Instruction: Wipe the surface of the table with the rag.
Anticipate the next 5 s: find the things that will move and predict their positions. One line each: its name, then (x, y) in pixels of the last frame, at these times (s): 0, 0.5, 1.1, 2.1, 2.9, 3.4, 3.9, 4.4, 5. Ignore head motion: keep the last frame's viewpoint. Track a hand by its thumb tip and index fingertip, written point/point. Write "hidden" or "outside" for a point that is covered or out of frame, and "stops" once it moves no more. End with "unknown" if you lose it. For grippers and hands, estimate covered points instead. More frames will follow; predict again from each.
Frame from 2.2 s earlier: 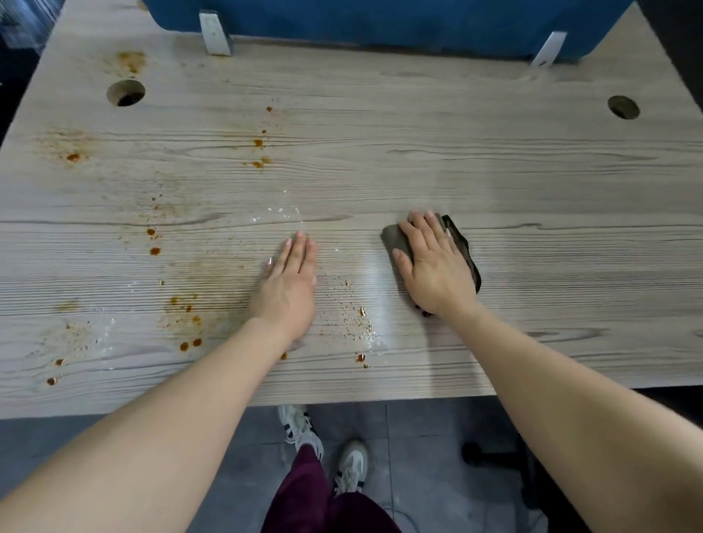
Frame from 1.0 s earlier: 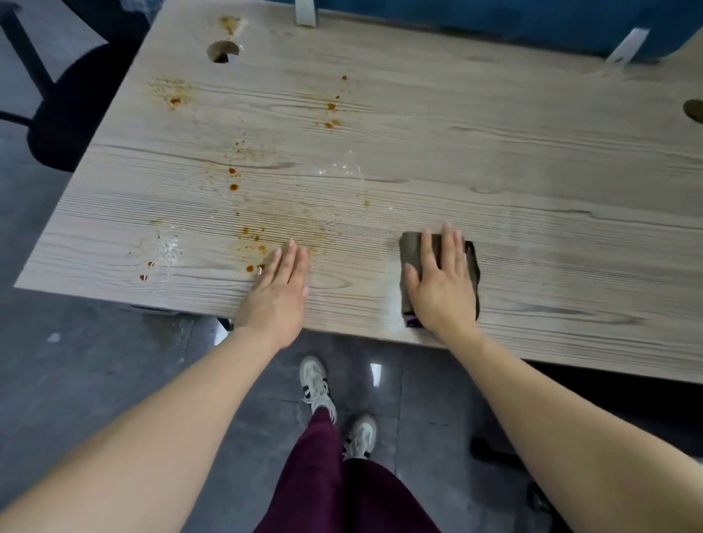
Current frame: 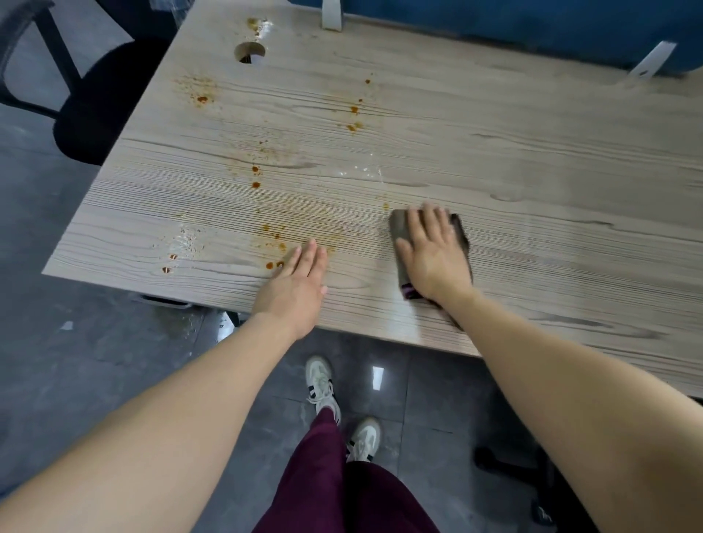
gray rag with black trim: (429, 253) (415, 235) (408, 200) (398, 195) (376, 195) (389, 123) (384, 147) (404, 103) (402, 86)
left hand: (321, 276)/(318, 238) (323, 216)/(330, 180) (326, 215)/(330, 183) (327, 213)/(330, 181) (329, 193)/(328, 190) (320, 119)/(326, 89) (322, 122)/(328, 97) (323, 120)/(331, 96) (318, 73)/(322, 56)
right hand: (401, 235)/(415, 203) (388, 221)/(394, 191) (381, 188)/(386, 160) (373, 187)/(373, 157) (353, 201)/(356, 168) (366, 123)/(377, 97) (359, 148)/(374, 121) (378, 99)/(396, 78) (378, 84)/(393, 62)

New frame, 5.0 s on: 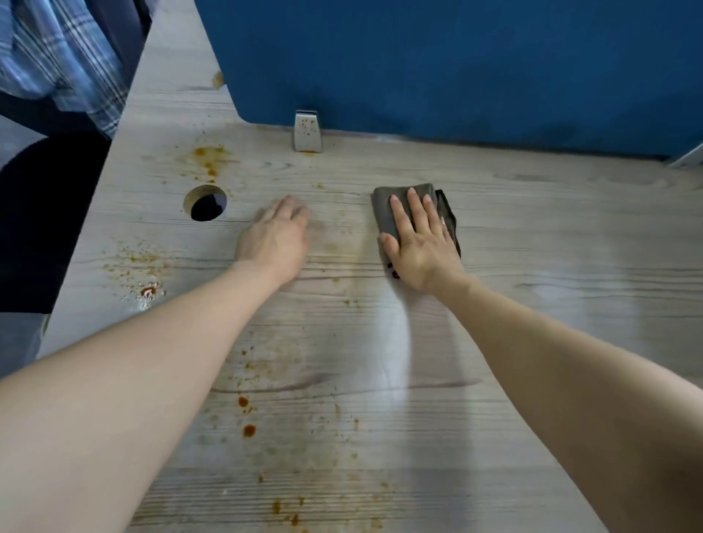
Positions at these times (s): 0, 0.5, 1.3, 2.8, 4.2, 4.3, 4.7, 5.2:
gray rag with black trim: (415, 227) (407, 185) (354, 184) (359, 175) (314, 131) (311, 131) (314, 137) (327, 131)
left hand: (303, 226)/(304, 196) (299, 226)/(295, 193) (302, 225)/(297, 190) (301, 226)/(297, 190) (207, 200)/(190, 161) (206, 196)/(192, 159) (189, 188)/(195, 159) (186, 185)/(196, 155)
right hand: (385, 230)/(396, 194) (374, 187)/(388, 153) (346, 197)/(333, 164) (337, 179)/(335, 150) (325, 143)/(297, 102) (325, 142)/(295, 100) (316, 133)/(300, 104) (335, 119)/(334, 86)

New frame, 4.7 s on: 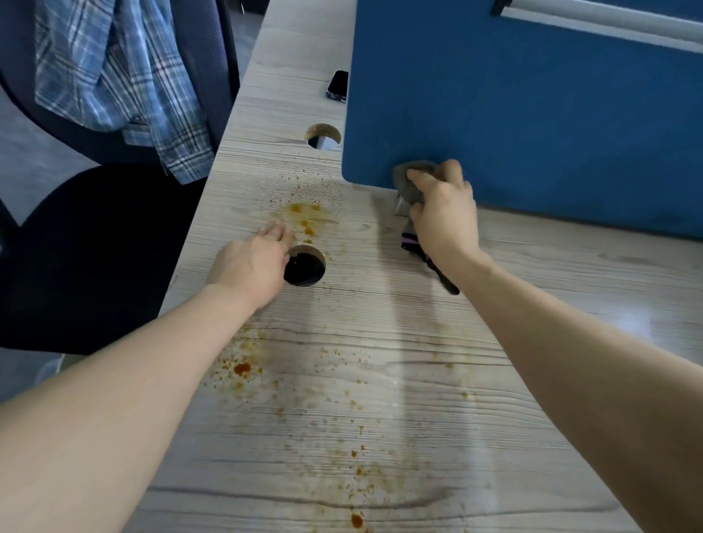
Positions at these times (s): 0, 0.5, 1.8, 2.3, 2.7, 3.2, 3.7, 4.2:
gray rag with black trim: (424, 206) (441, 201) (415, 212) (447, 224) (445, 230) (461, 233) (447, 233) (393, 236)
right hand: (429, 203)/(413, 171) (456, 192)/(457, 158) (429, 218)/(414, 201) (460, 226)/(442, 209) (450, 226)/(442, 212) (466, 233)/(460, 219) (448, 238)/(439, 220) (388, 241)/(377, 209)

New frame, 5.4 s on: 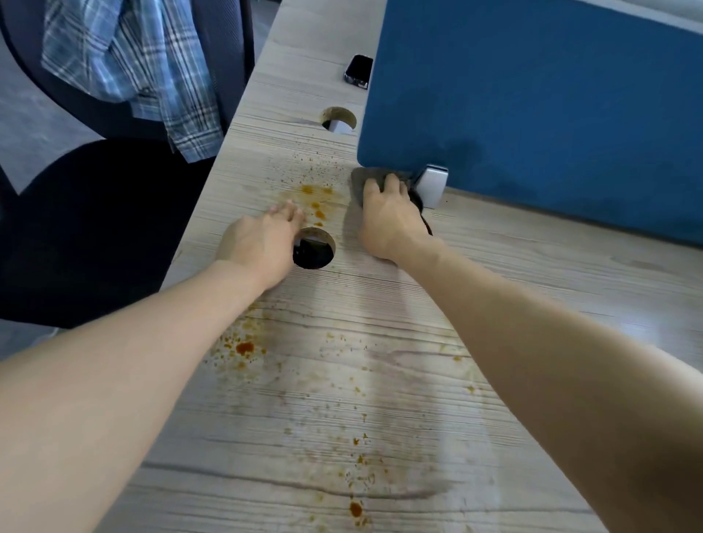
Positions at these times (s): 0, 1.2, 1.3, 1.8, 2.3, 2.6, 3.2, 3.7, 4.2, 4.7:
gray rag with black trim: (384, 200) (382, 206) (368, 205) (363, 207) (390, 215) (385, 212) (380, 211) (375, 206) (379, 200) (334, 182)
left hand: (288, 228)/(303, 192) (291, 227)/(307, 193) (290, 226)/(306, 195) (350, 182)/(345, 166) (400, 214)/(398, 174) (392, 202)/(395, 171) (391, 218)/(391, 185) (400, 202)/(395, 173) (405, 211)/(399, 183) (362, 186)/(349, 172)
right hand: (378, 216)/(376, 182) (391, 198)/(387, 193) (372, 189)/(370, 185) (433, 220)/(420, 209) (444, 224)/(441, 216) (440, 225)/(437, 221) (440, 223)/(438, 216) (442, 222)/(438, 216) (440, 229)/(437, 215) (445, 229)/(438, 216)

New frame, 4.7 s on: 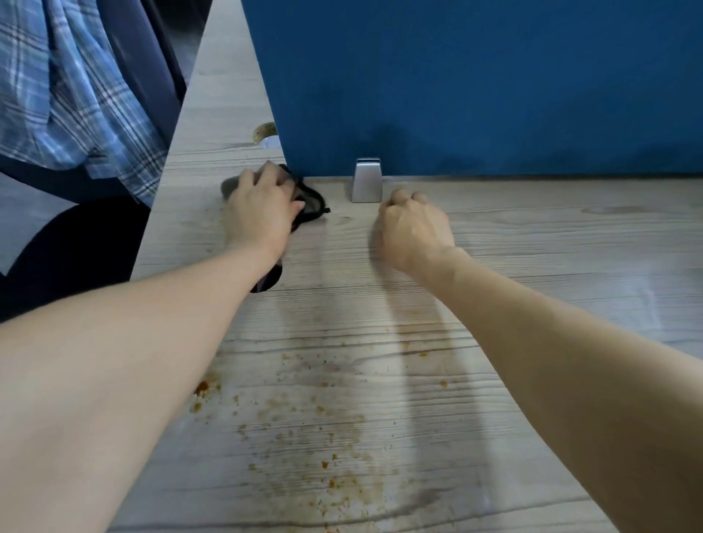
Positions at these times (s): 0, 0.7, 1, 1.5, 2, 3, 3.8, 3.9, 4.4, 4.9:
gray rag with black trim: (272, 198) (252, 195) (260, 186) (237, 165) (286, 199) (249, 199) (243, 215) (243, 215) (240, 217) (218, 235)
left hand: (300, 195)/(287, 184) (279, 209)/(269, 181) (278, 202)/(263, 165) (256, 177)/(242, 142) (302, 215)/(298, 177) (272, 217)/(259, 181) (254, 232)/(245, 198) (254, 230)/(241, 197) (274, 206)/(239, 175) (245, 227)/(230, 189)
right hand: (392, 221)/(386, 208) (385, 220)/(382, 212) (378, 231)/(373, 225) (369, 228)/(372, 219) (370, 231)/(373, 211) (375, 233)/(377, 214) (371, 236)/(376, 215) stops

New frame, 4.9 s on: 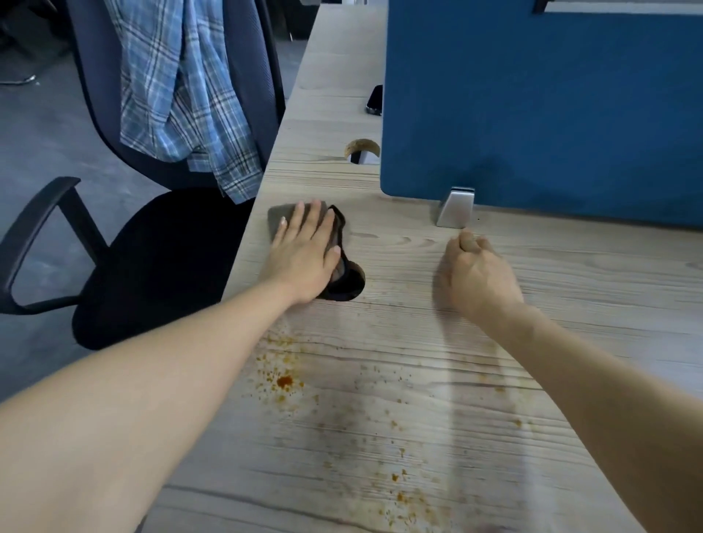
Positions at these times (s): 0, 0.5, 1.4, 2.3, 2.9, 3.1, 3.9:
gray rag with black trim: (308, 242) (290, 240) (342, 312) (386, 303) (392, 300) (430, 310) (474, 309)
left hand: (334, 238)/(323, 201) (320, 235)/(304, 197) (379, 303)/(358, 261) (432, 296)/(408, 256) (425, 286)/(395, 248) (465, 302)/(448, 254) (504, 313)/(504, 261)
right hand: (449, 262)/(458, 239) (447, 267)/(456, 237) (484, 267)/(472, 261) (505, 279)/(490, 273) (517, 280)/(501, 271) (520, 280)/(495, 265) (553, 286)/(543, 276)

